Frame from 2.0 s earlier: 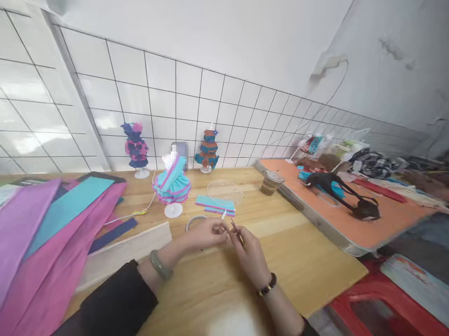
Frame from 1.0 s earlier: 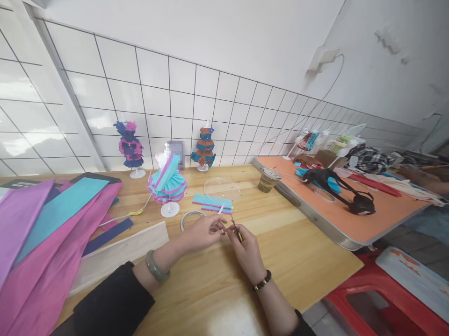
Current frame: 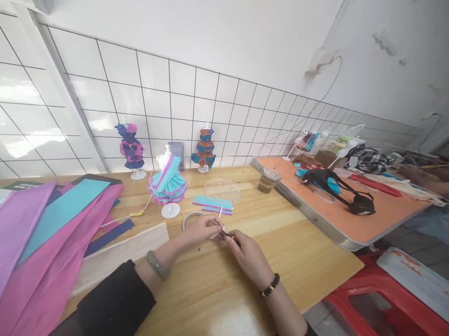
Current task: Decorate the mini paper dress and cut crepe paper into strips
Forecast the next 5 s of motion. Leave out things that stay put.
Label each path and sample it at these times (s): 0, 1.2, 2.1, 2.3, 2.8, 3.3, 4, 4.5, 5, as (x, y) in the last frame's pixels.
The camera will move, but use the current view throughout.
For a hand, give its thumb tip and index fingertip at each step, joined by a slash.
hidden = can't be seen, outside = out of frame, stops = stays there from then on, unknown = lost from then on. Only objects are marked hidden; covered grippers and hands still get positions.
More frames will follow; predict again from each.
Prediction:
yellow and black thread snips: (228, 235) (237, 255) stops
small piece of double-sided tape: (220, 214) (227, 218) (193, 212) (181, 208) (153, 193) (153, 193) (152, 192) (152, 187) (127, 184)
left hand: (224, 229)/(223, 230) (219, 228)/(231, 227) (186, 219)/(196, 217) (173, 215)/(184, 214) (141, 194)/(153, 197) (148, 200)/(158, 199) (146, 195)/(154, 199) (144, 193)/(148, 198) (127, 171)/(135, 172)
right hand: (229, 237)/(224, 240) (243, 230)/(239, 226) (199, 213)/(198, 217) (187, 214)/(184, 216) (163, 195)/(164, 204) (160, 194)/(159, 193) (156, 191)/(155, 196) (164, 185)/(162, 180) (155, 150)/(160, 155)

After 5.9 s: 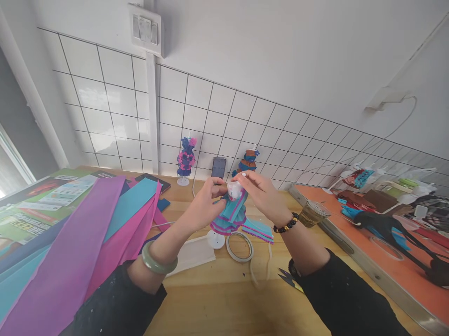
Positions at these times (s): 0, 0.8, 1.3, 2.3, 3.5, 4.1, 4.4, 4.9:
left hand: (225, 202)/(227, 186) (231, 205)/(230, 186) (233, 203)/(229, 186) (234, 204)/(230, 185) (232, 205)/(231, 186) (237, 207)/(231, 183) (240, 212)/(233, 179) (234, 209)/(230, 176)
right hand: (242, 176)/(234, 183) (243, 180)/(234, 181) (253, 197)/(255, 187) (245, 208)/(247, 220) (237, 207)/(246, 224) (241, 212)/(248, 217) (244, 210)/(250, 189) (246, 210)/(247, 190)

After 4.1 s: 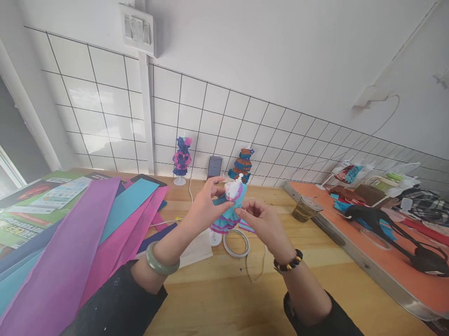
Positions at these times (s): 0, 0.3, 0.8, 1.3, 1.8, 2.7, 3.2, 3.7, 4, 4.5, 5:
turquoise and pink paper dress on mini mannequin: (230, 207) (232, 210) (233, 211) (235, 212) (233, 214) (240, 224) (239, 226) (240, 225) (241, 226) stops
left hand: (232, 204)/(225, 180) (234, 208)/(228, 177) (229, 205)/(225, 173) (229, 207)/(230, 175) (228, 202)/(225, 172) (241, 213)/(241, 180) (244, 216)/(230, 175) (247, 218)/(232, 175) (246, 219)/(249, 188) (252, 225)/(259, 221) (247, 215)/(250, 208)
right hand: (235, 208)/(243, 213) (238, 206)/(244, 186) (240, 206)/(242, 187) (241, 207)/(249, 183) (245, 205)/(250, 196) (249, 216)/(250, 212) (250, 220)/(248, 214) (255, 221)/(253, 213) (263, 222)/(264, 212) (271, 223)/(265, 212) (271, 230)/(268, 233)

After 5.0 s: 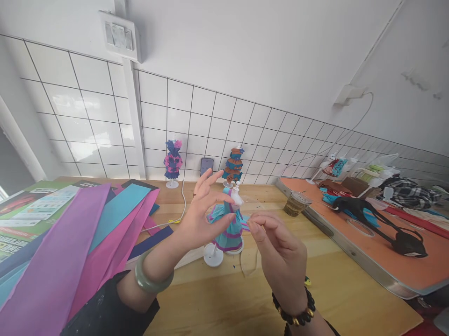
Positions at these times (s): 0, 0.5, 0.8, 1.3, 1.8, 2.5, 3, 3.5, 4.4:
left hand: (232, 213)/(234, 206) (237, 219)/(225, 223) (233, 219)/(227, 223) (230, 219)/(228, 225) (229, 218)/(225, 226) (226, 211)/(224, 219) (231, 207)/(225, 182) stops
right hand: (254, 225)/(250, 228) (251, 220)/(241, 214) (249, 220)/(240, 214) (246, 219)/(235, 213) (242, 219)/(233, 211) (241, 217)/(232, 209) (241, 216)/(232, 207) (241, 222)/(233, 211) (239, 216)/(245, 197)

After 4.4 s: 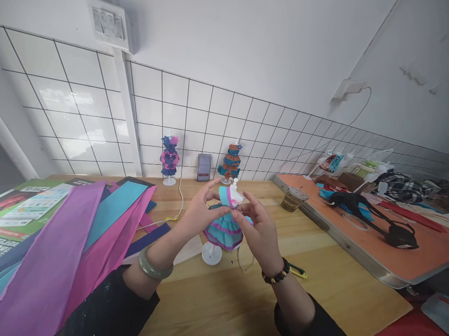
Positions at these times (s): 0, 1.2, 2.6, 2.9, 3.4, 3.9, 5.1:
turquoise and pink paper dress on mini mannequin: (224, 220) (226, 220) (220, 213) (219, 187) (203, 183) (205, 183) (208, 183)
left hand: (232, 208)/(223, 180) (233, 213)/(226, 181) (196, 177)/(208, 169) (170, 166)/(185, 164) (193, 174)/(192, 172) (205, 183)/(202, 182) (204, 180)/(198, 171)
right hand: (236, 212)/(243, 193) (244, 214)/(234, 220) (232, 169)/(229, 180) (227, 144)/(228, 155) (205, 149)/(213, 159) (208, 150)/(211, 160) (215, 154)/(211, 155)

